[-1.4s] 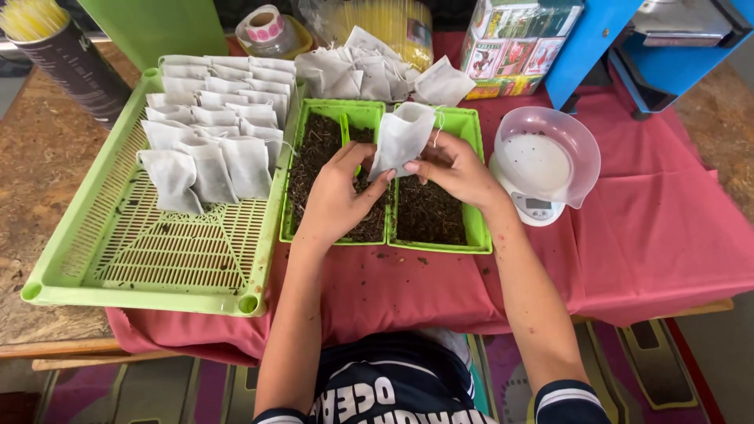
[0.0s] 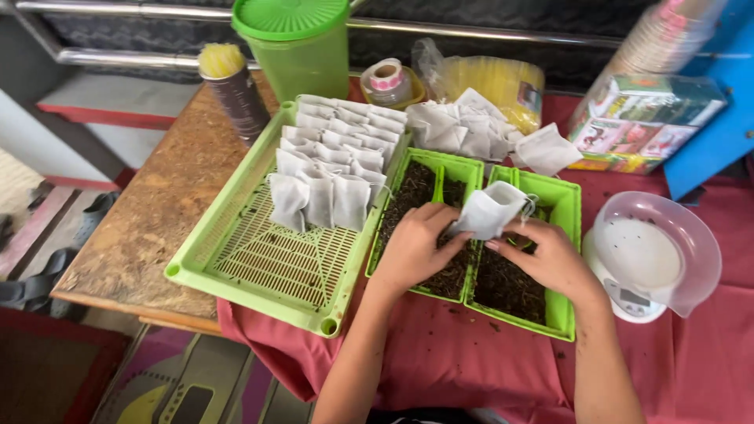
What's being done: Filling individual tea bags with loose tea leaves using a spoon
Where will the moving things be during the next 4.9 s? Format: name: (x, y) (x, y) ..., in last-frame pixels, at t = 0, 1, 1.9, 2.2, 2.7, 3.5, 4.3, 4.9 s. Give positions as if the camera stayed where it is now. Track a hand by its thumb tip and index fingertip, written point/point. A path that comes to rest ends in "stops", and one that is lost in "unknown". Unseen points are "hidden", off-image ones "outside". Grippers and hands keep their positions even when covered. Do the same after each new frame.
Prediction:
white drawstring tea bag: (489, 211) (491, 203) (448, 188) (449, 191) (448, 193) (458, 203) (478, 192) (500, 216)
left hand: (466, 239)/(461, 221) (468, 225)/(472, 218) (423, 202)/(423, 201) (421, 201)/(422, 200) (423, 204)/(422, 202) (434, 215)/(432, 212) (450, 207)/(455, 202) (471, 230)/(476, 222)
right hand: (488, 245)/(489, 234) (498, 236)/(492, 229) (517, 217)/(519, 204) (517, 216)/(519, 203) (517, 216)/(518, 203) (527, 220)/(527, 202) (512, 238)/(503, 217) (505, 244)/(505, 230)

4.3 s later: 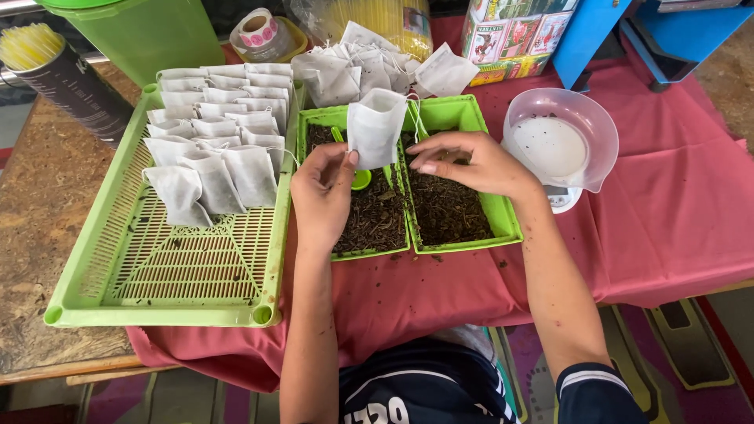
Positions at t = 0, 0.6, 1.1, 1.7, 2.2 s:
white drawstring tea bag: (376, 130) (407, 151) (398, 150) stops
left hand: (351, 154)/(356, 148) (381, 173)/(384, 164) (406, 183)/(400, 170) (399, 182)/(392, 173) (398, 179)/(396, 174)
right hand: (423, 169)/(409, 150) (420, 178)/(417, 165) (421, 171)/(415, 166) (418, 186)/(416, 177) (415, 185)/(409, 176)

